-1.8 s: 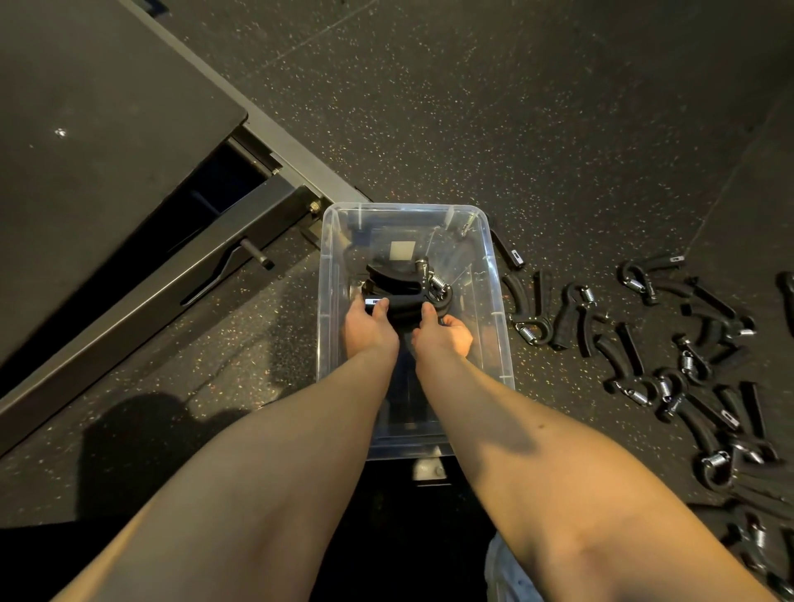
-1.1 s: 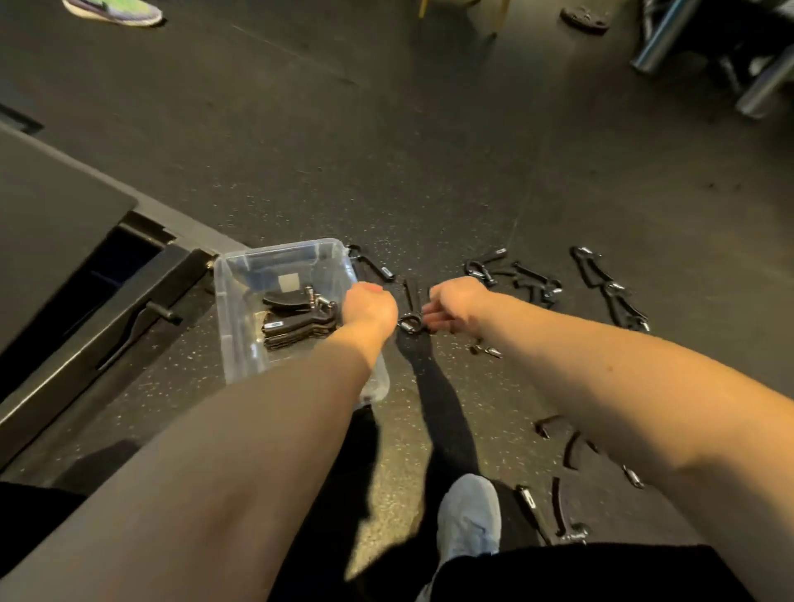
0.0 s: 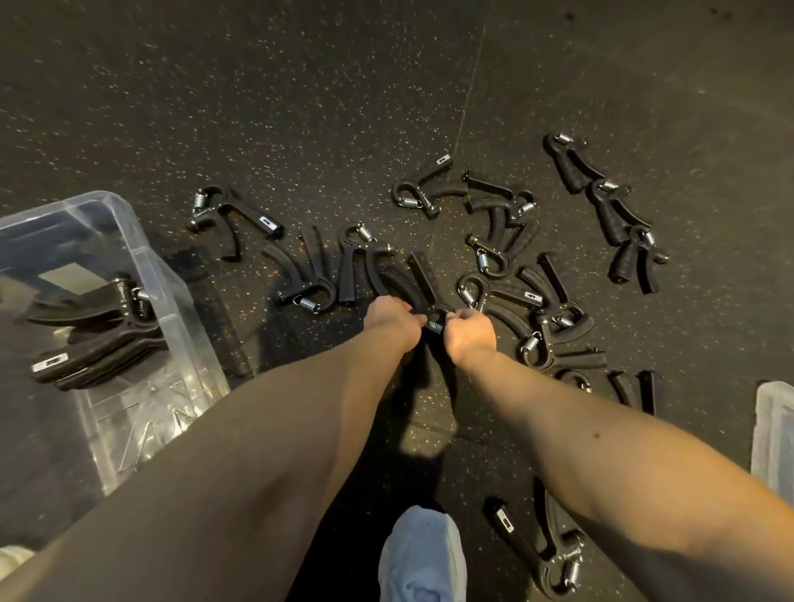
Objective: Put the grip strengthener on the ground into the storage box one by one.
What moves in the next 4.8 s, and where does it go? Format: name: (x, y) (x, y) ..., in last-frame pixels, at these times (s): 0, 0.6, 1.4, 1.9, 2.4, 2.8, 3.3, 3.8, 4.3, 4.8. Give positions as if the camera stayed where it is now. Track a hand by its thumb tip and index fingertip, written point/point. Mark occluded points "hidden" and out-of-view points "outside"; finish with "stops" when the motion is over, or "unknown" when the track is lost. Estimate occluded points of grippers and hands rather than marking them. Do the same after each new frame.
black grip strengthener: (421, 302) (362, 336) (38, 417) (17, 433) (0, 394) (51, 396) (70, 363) (78, 361) (89, 325) (111, 317)
left hand: (423, 316)/(410, 308) (331, 339)/(348, 327) outside/(38, 483) outside outside outside outside (5, 441)/(7, 402) (22, 387)/(11, 350) (64, 363)/(42, 329)
right hand: (450, 315)/(448, 319) (403, 318)/(417, 231) (52, 444)/(62, 447) (41, 471)/(66, 462) outside (42, 403)/(36, 400) (95, 370)/(158, 312) (83, 386)/(58, 343) (96, 355)/(91, 293) (141, 310)/(131, 287)

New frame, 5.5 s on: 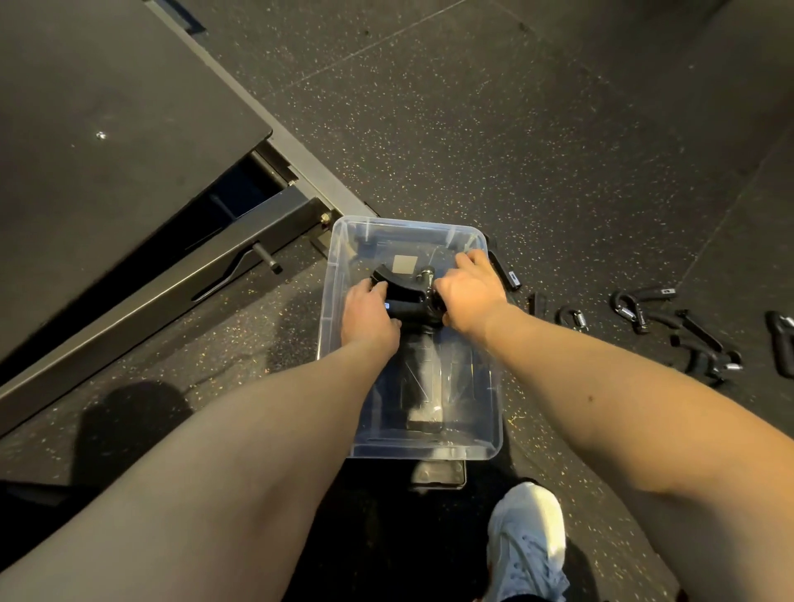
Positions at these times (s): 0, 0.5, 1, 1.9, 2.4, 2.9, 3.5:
black grip strengthener: hidden (738, 595) (738, 595) (737, 552) (743, 463) (513, 330) (427, 303)
left hand: (391, 316)/(380, 277) (554, 353)/(555, 337) (668, 502)/(653, 480) (724, 547)/(699, 527) (700, 465)/(708, 437) (467, 355)/(485, 343) (400, 330)/(390, 296)
right hand: (448, 313)/(449, 300) (643, 374)/(643, 354) (700, 515)/(704, 513) (702, 552)/(718, 561) (748, 478)/(763, 437) (527, 359)/(551, 322) (452, 317)/(453, 316)

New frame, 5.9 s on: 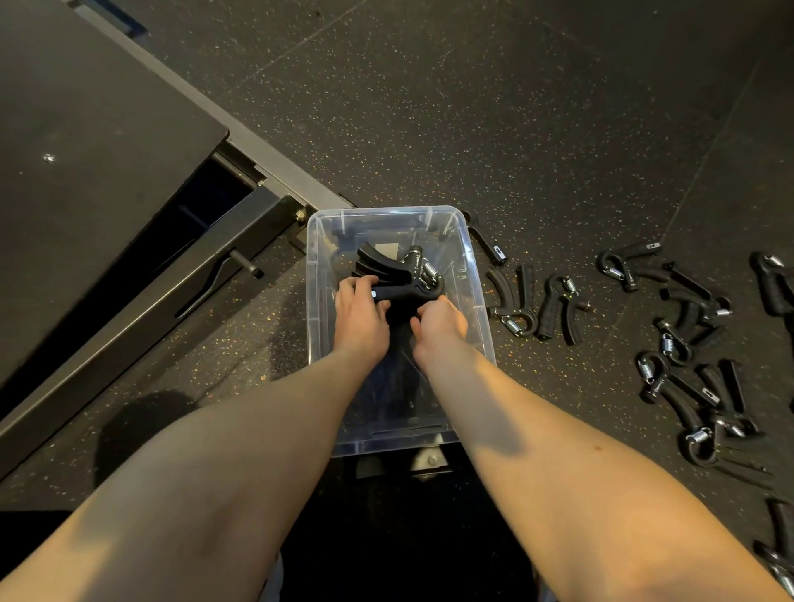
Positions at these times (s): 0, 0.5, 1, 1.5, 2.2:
left hand: (382, 301)/(374, 278) (386, 297)/(364, 262) (565, 310)/(554, 283) (578, 337)/(566, 319) (569, 323)/(549, 302)
right hand: (425, 312)/(426, 295) (422, 306)/(427, 296) (614, 329)/(615, 314) (617, 352)/(628, 345) (575, 340)/(575, 343)

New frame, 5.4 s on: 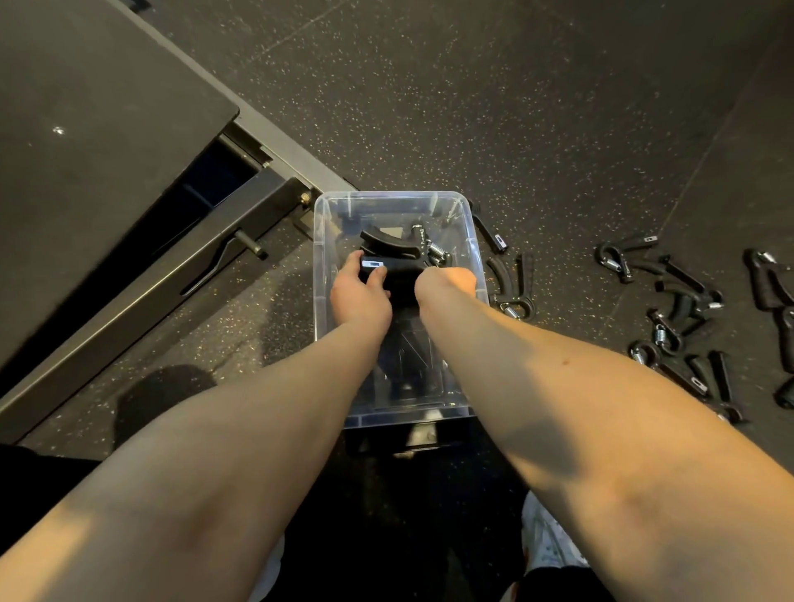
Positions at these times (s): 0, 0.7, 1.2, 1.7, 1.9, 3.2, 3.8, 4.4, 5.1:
black grip strengthener: (664, 372) (664, 372) (664, 372) (664, 372) (666, 371) (629, 334) (437, 287) (407, 284) (403, 302)
left hand: (377, 269)/(359, 246) (390, 262)/(378, 236) (577, 345)/(588, 338) (621, 381)/(629, 373) (634, 383)/(639, 374) (613, 313)/(622, 328) (399, 274)/(414, 279) (378, 307)/(377, 295) (372, 320)/(398, 311)
right hand: (428, 276)/(434, 276) (444, 281)/(442, 277) (652, 379)/(642, 382) (652, 408)/(651, 401) (668, 403)/(670, 393) (669, 343)/(682, 360) (457, 302)/(462, 300) (452, 306)/(446, 306) (439, 304)/(433, 317)

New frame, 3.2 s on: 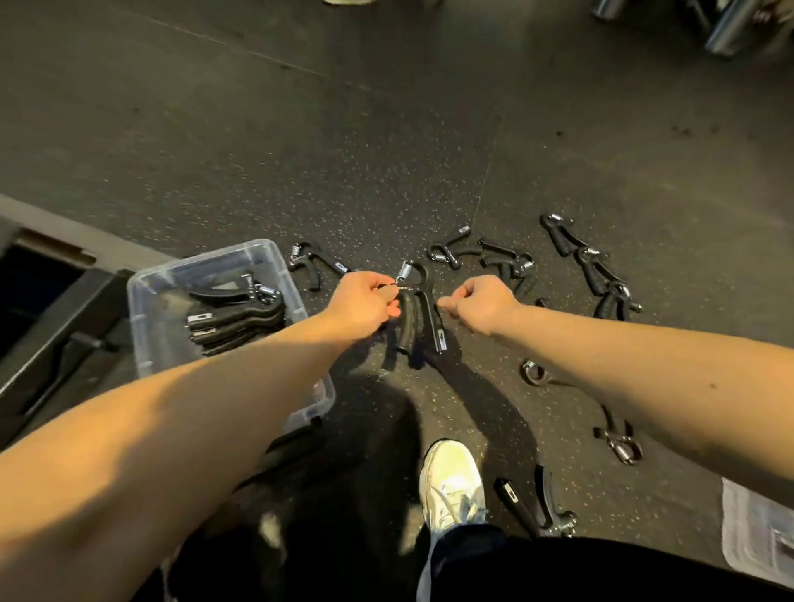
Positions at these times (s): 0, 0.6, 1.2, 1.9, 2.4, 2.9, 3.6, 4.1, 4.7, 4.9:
black grip strengthener: (416, 305) (246, 320) (228, 326) (227, 342) (243, 331) (237, 301) (239, 294) stops
left hand: (392, 293)/(398, 302) (201, 319)/(215, 318) (198, 354)/(202, 344) (194, 366)/(217, 351) (197, 344)/(201, 357) (188, 318)/(197, 319) (186, 303)/(199, 317) (184, 303)/(197, 335) (180, 303)/(196, 333) (187, 297)/(194, 329)
right hand: (438, 302)/(450, 311) (256, 325)/(270, 323) (267, 331)/(266, 333) (248, 332)/(254, 346) (263, 319)/(281, 324) (255, 305)/(257, 313) (258, 302)/(255, 314) (260, 300)/(264, 320) (248, 307)/(252, 313) (243, 306)/(246, 309)

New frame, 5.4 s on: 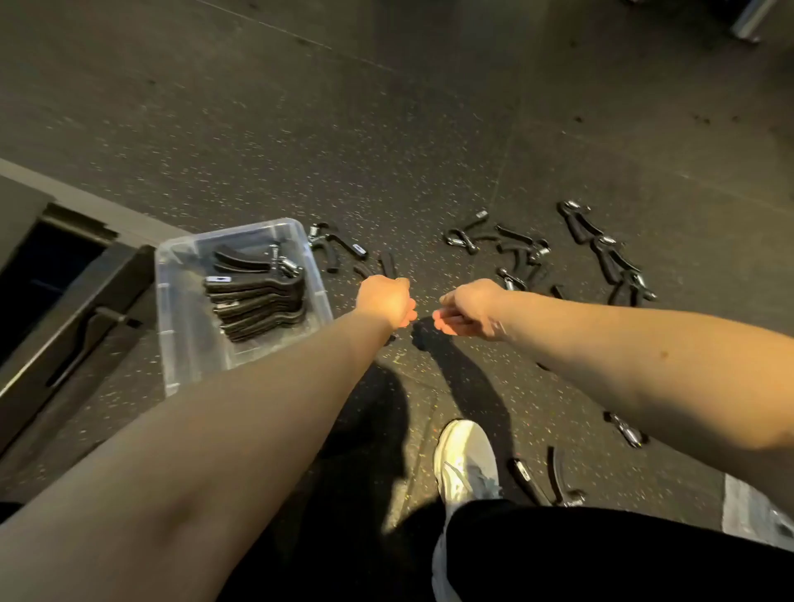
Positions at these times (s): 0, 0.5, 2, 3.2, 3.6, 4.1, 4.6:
black grip strengthener: (548, 482) (548, 482) (442, 295) (281, 295) (263, 290) (245, 282) (237, 291)
left hand: (401, 289)/(409, 295) (514, 403)/(513, 400) (429, 301)/(428, 309) (245, 302)/(269, 283) (233, 306)/(217, 288) (201, 283)/(201, 289) (197, 296)/(191, 300)
right hand: (447, 304)/(438, 311) (530, 404)/(531, 396) (464, 306)/(472, 292) (303, 263)/(303, 302) (301, 286)/(300, 290) (267, 278)/(268, 286) (269, 288)/(265, 294)

